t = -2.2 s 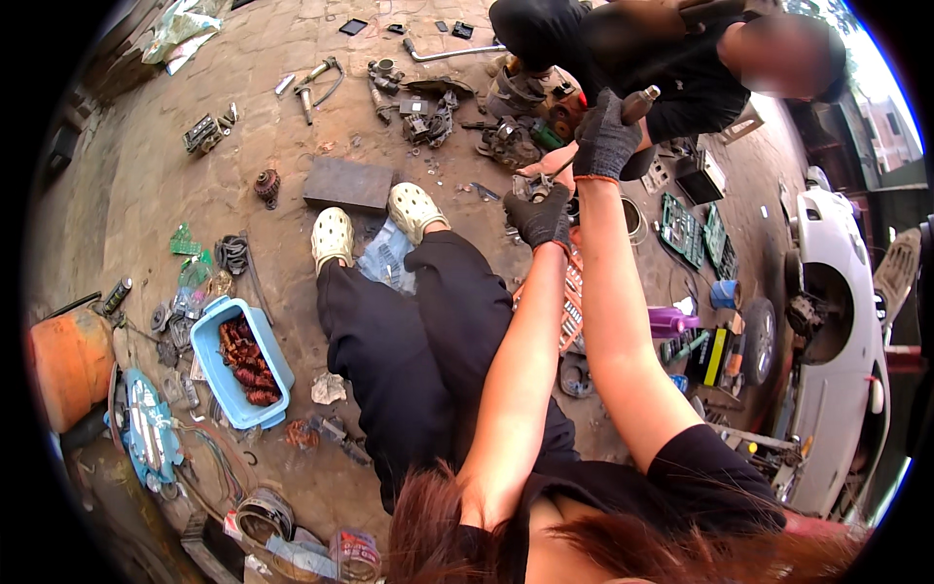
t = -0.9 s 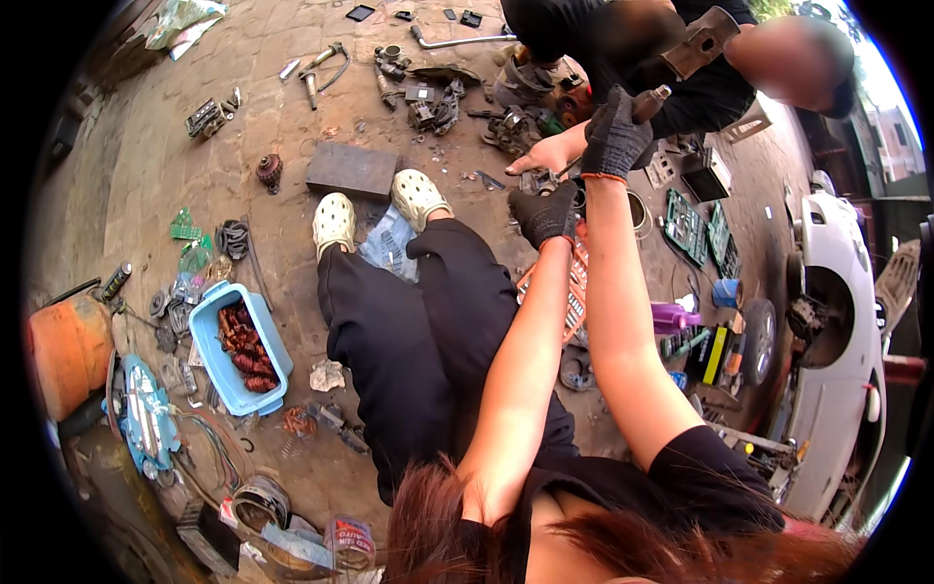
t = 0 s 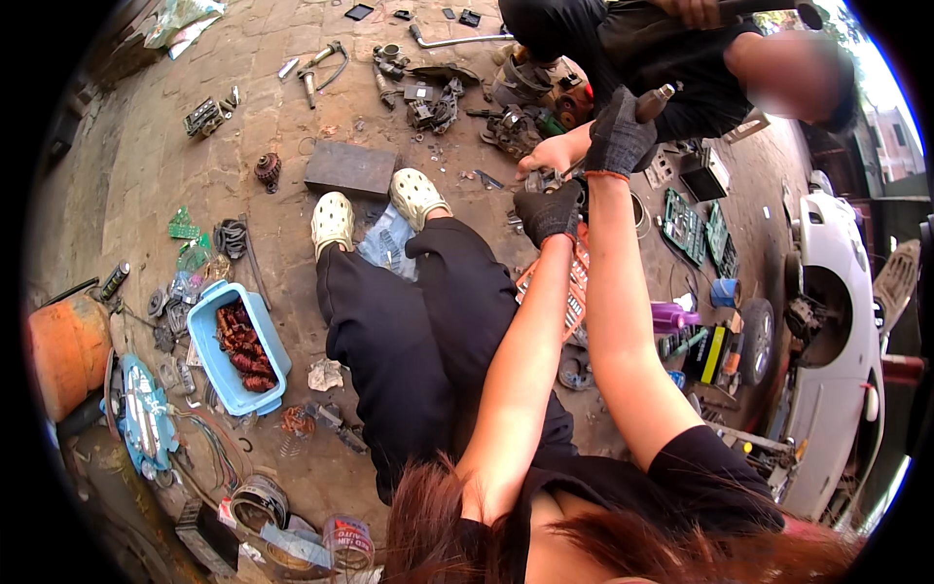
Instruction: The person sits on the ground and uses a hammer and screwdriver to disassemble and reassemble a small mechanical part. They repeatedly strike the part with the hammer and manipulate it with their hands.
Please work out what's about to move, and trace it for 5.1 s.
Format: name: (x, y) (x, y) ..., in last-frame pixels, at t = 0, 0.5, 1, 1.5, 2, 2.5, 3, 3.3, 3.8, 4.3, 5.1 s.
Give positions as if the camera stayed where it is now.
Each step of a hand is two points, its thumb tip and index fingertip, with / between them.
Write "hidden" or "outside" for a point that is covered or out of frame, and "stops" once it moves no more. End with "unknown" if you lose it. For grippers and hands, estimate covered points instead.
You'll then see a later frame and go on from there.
metal motor housing with green-tipped rotor: (543, 182) (549, 182) (548, 180) (548, 180) (558, 174) (569, 156) (563, 152) (586, 157) (597, 254) (595, 288) (605, 308)
large brown-handled screwdriver with metal cap: (620, 130) (621, 128) (623, 131) (627, 131) (653, 156) (686, 193) (686, 218) (686, 223) (631, 179) (640, 206) (627, 198)
left hand: (574, 181)/(532, 192) (581, 177)/(541, 193) (578, 175)/(537, 191) (575, 181)/(535, 193) (591, 180)/(543, 184) (607, 179)/(552, 149) (601, 182)/(548, 141) (615, 201)/(577, 150) (595, 304)/(604, 256) (580, 342)/(603, 287) (610, 374)/(621, 299)
right hand: (625, 87)/(614, 105) (621, 85)/(612, 104) (624, 88)/(614, 104) (630, 86)/(619, 103) (669, 119)/(656, 136) (737, 179)/(716, 204) (745, 211)/(723, 231) (724, 188)/(707, 213) (610, 195)/(590, 177) (613, 214)/(580, 203) (614, 213)/(571, 193)

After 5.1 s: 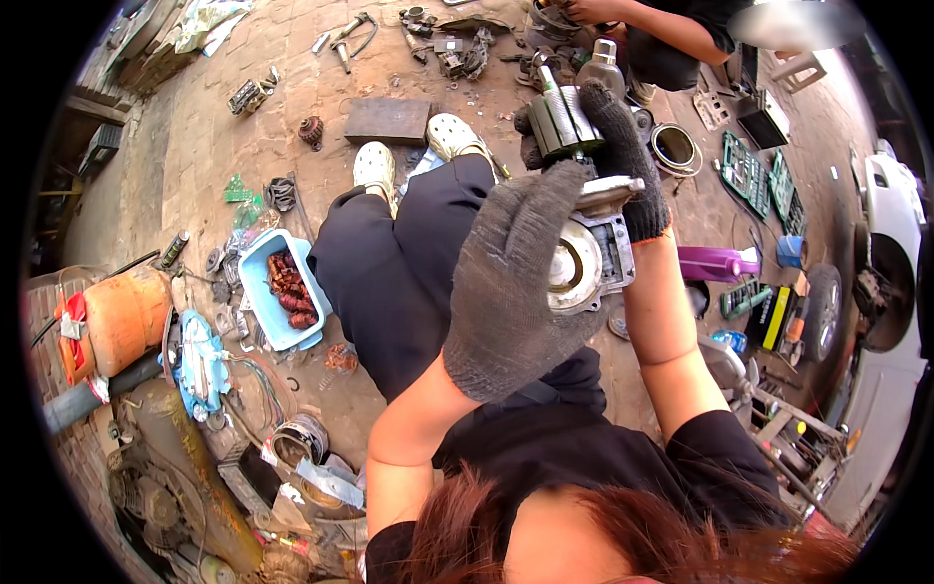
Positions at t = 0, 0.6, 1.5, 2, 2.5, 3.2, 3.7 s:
metal motor housing with green-tipped rotor: (581, 197) (549, 173) (530, 203) (399, 256) (341, 352) (412, 320) (380, 312)
large brown-handled screwdriver with metal cap: (601, 85) (563, 113) (636, 154) (639, 167) (443, 177) hidden hidden
left hand: (594, 277)/(570, 167) (586, 232)/(554, 153) (439, 244)/(491, 182) (326, 301)/(363, 218) (283, 337)/(310, 275) (328, 349)/(358, 266) (395, 306)/(333, 257)
right hand: (588, 101)/(540, 88) (570, 108)/(534, 123) (574, 187)/(559, 147) (647, 91)/(589, 76) (427, 163)/(427, 170) (445, 332)/(414, 260) (426, 329)/(411, 352)

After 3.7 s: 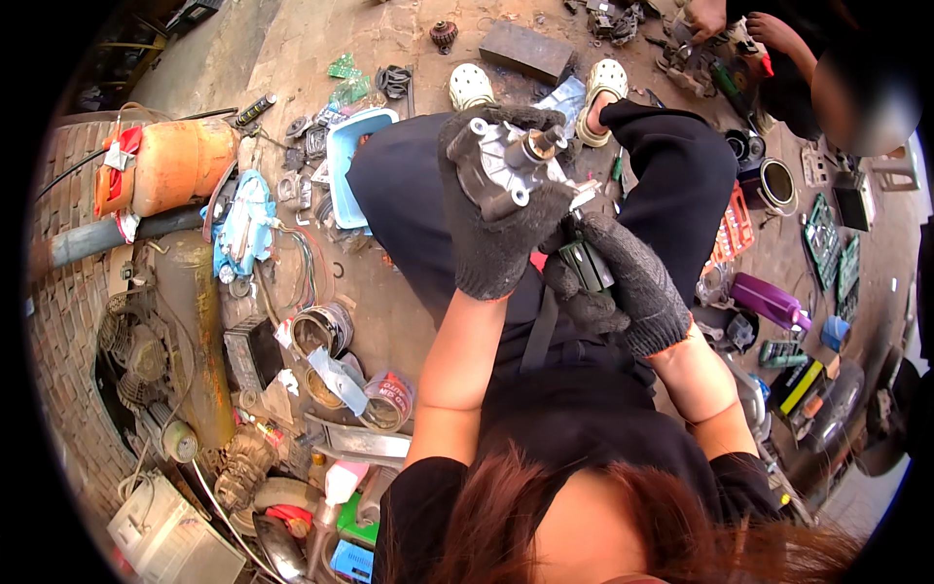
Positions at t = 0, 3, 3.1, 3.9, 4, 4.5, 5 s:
metal motor housing with green-tipped rotor: (540, 190) (529, 125) (529, 126) (546, 177) (559, 183) (582, 194) (600, 181)
left hand: (570, 185)/(501, 122) (481, 51)/(475, 18) (489, 62)/(484, 23) (532, 143)/(524, 94) (546, 164)/(531, 110) (574, 200)/(582, 141) (567, 208)/(572, 130)
right hand: (585, 224)/(551, 245) (525, 249)/(553, 156) (526, 252)/(555, 151) (590, 299)/(632, 173) (614, 299)/(645, 168) (667, 279)/(672, 169) (668, 238)/(692, 167)

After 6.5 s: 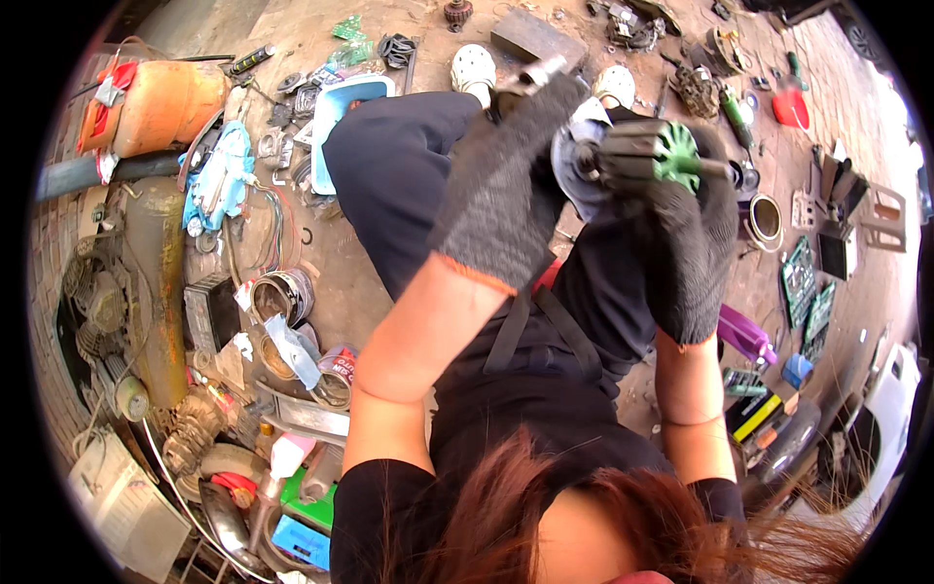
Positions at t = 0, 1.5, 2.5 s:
metal motor housing with green-tipped rotor: (591, 153) (391, 79) (557, 24)
thin green-handled screwdriver: hidden (591, 200) (629, 70)
left hand: (549, 129)/(562, 89) (343, 74)/(359, 65) outside
right hand: (627, 190)/(650, 125) (600, 182)/(608, 193) (661, 92)/(646, 79)

